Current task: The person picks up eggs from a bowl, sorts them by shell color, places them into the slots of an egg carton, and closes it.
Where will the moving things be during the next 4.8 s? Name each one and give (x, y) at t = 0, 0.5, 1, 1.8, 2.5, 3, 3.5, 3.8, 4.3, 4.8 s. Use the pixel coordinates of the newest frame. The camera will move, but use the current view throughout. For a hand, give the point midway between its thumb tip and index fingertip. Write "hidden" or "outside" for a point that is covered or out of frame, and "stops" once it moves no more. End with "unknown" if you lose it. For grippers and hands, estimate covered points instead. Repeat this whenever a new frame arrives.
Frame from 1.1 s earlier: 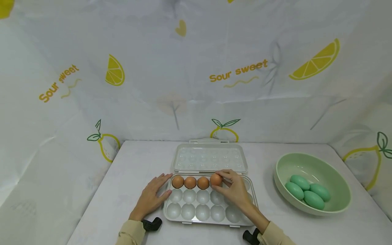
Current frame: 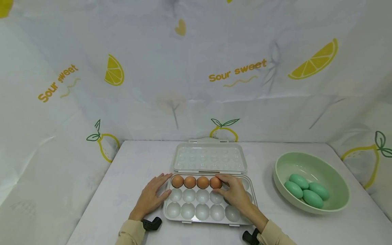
green egg: (293, 189) (293, 189) (293, 189) (293, 189) (293, 189) (291, 186) (289, 185) (288, 184) (289, 180) (293, 177)
right hand: (218, 184) (221, 181) (238, 172) (277, 171) (301, 185) (298, 187) (294, 186) (293, 186) (295, 182) (300, 177)

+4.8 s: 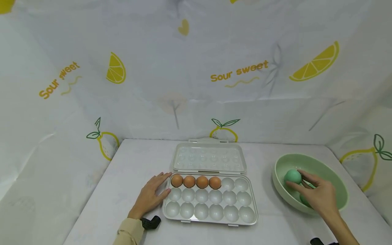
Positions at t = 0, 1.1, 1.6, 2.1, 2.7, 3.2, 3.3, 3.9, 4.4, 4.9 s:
green egg: (293, 178) (279, 171) (262, 171) (242, 173) (200, 183) (181, 191) (178, 192) (175, 194) stops
right hand: (299, 178) (285, 172) (267, 172) (246, 174) (202, 185) (183, 193) (181, 194) stops

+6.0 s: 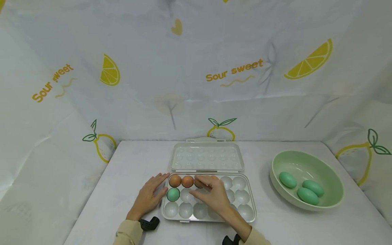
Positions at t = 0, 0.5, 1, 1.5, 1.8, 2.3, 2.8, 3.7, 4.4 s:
green egg: (288, 180) (288, 180) (288, 180) (288, 180) (288, 180) (288, 180) (289, 178) (284, 179) (288, 172)
right hand: (196, 186) (216, 176) (239, 166) (266, 162) (281, 165) (291, 171) (291, 177) (288, 177) (292, 172)

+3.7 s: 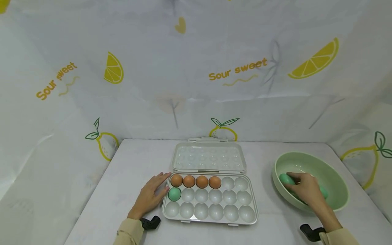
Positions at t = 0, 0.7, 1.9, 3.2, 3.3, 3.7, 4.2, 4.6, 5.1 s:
green egg: (287, 180) (291, 173) (275, 166) (221, 175) (217, 176) (204, 181) (191, 189) (188, 193) (188, 194)
right hand: (291, 179) (295, 173) (281, 166) (224, 176) (221, 176) (207, 182) (194, 190) (191, 194) (191, 196)

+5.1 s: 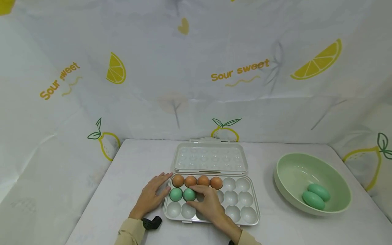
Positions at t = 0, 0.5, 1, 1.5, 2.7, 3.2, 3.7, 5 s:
right hand: (192, 196) (192, 196) (192, 195) (198, 190) (251, 173) (280, 174) (296, 182) (316, 198)

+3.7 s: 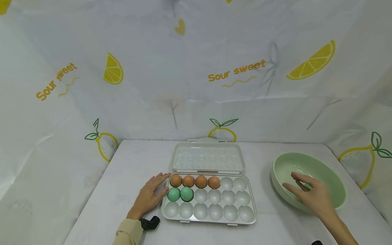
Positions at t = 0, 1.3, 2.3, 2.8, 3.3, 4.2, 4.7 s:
green egg: hidden (310, 196) (306, 191) (302, 185) (299, 180) (275, 170) (253, 170)
right hand: (292, 181) (312, 196) (310, 190) (304, 186) (300, 182) (279, 170) (257, 169)

